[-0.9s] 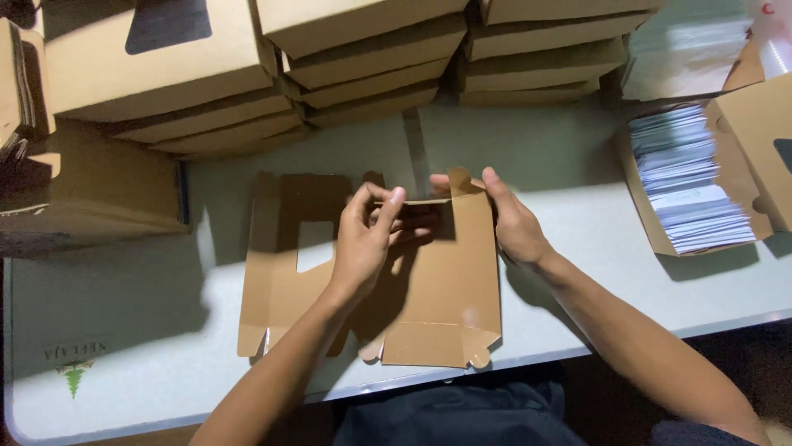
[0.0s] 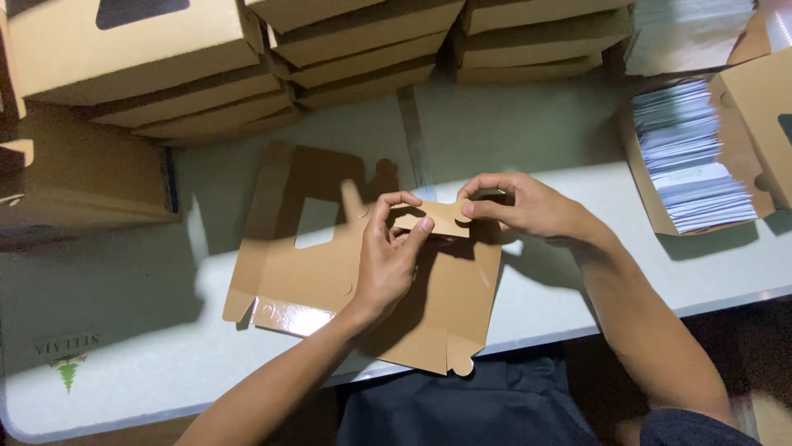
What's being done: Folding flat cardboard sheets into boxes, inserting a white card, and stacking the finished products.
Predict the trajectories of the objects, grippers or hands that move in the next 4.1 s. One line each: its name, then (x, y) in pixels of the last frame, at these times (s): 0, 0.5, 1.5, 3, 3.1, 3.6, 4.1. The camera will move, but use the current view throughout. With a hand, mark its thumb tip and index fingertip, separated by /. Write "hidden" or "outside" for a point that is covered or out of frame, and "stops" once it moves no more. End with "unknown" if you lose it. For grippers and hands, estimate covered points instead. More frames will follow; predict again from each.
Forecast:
brown die-cut cardboard box blank with window: (369, 260) (369, 262) (358, 258) (354, 258) (354, 258) (348, 263) (354, 260)
left hand: (430, 221)/(419, 205) (430, 225)/(421, 204) (422, 222)/(414, 200) (427, 226)/(419, 224) (426, 227)/(418, 224) (411, 211)/(408, 207) (421, 224)/(367, 169)
right hand: (465, 211)/(460, 213) (459, 207)/(466, 215) (446, 208)/(456, 218) (443, 198)/(454, 217) (442, 200)/(453, 219) (457, 191)/(438, 204) (462, 206)/(454, 182)

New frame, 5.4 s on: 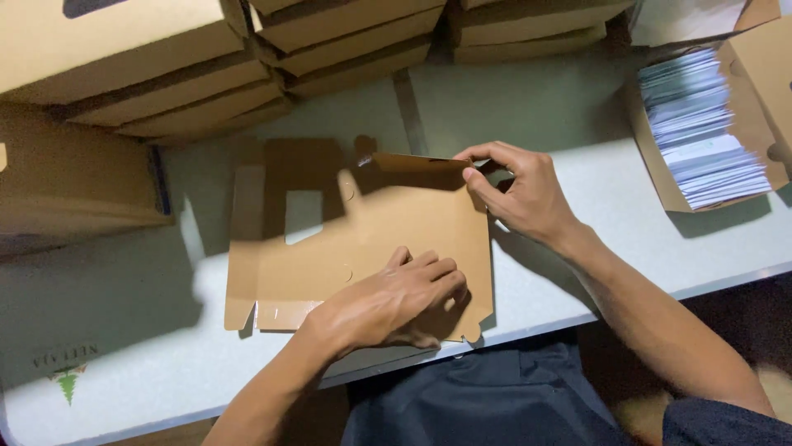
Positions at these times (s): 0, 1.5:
brown die-cut cardboard box blank with window: (361, 244) (346, 224)
left hand: (435, 351)/(456, 289) (421, 239)/(426, 233)
right hand: (467, 172)/(461, 158) (473, 227)/(471, 222)

